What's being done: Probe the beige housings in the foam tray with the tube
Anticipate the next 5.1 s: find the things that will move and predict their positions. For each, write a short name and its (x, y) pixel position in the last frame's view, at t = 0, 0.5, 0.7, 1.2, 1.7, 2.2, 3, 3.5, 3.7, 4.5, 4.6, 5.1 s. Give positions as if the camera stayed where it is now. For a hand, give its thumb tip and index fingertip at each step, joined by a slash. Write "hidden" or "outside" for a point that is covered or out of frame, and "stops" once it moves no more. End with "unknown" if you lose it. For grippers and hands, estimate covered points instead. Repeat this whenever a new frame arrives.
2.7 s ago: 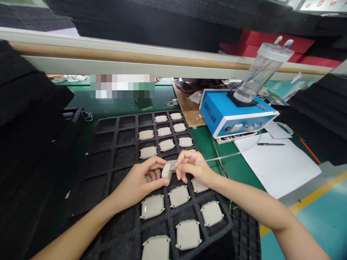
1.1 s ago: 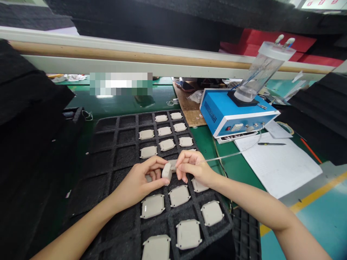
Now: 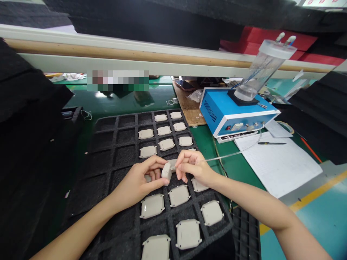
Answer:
clear probe tube: (229, 155) (229, 154) (229, 155) (227, 156) (223, 157) (227, 156) (227, 155) (226, 155) (226, 155) (224, 158) stops

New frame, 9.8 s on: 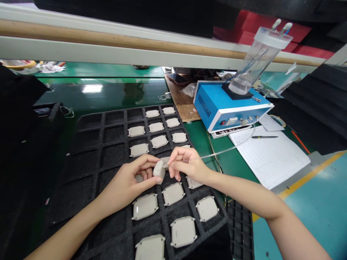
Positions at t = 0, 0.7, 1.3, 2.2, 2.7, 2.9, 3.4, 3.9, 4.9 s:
beige watch housing: (159, 170) (159, 171) (159, 171) (125, 117) (137, 116) stops
clear probe tube: (222, 152) (223, 152) (223, 153) (233, 154) (236, 153) (235, 154) (236, 153) (223, 160) (232, 158)
left hand: (162, 177)/(161, 166) (163, 177)/(161, 166) (163, 175)/(161, 166) (127, 121)/(124, 117) (136, 112)/(133, 109) (142, 116)/(137, 111) (164, 127)/(164, 117) unknown
right hand: (171, 167)/(171, 165) (171, 168)/(171, 165) (172, 165)/(173, 163) (177, 157)/(178, 156) (178, 158)/(177, 158) (177, 159)/(177, 159) (176, 159)/(177, 159) (174, 163)/(176, 159) (177, 162)/(178, 159)

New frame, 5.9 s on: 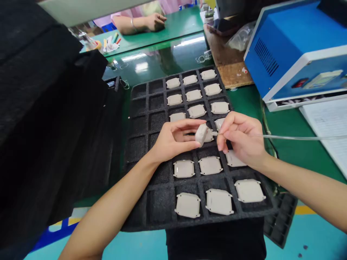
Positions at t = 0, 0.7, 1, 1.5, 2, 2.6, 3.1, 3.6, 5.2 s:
clear probe tube: (301, 138) (275, 136) (274, 136) (272, 135) (303, 135) (314, 134) stops
right hand: (221, 132)/(225, 134) (216, 131)/(219, 134) (216, 131)/(219, 133) (216, 130)/(219, 133) (218, 135)/(220, 132) (218, 133)/(218, 132) stops

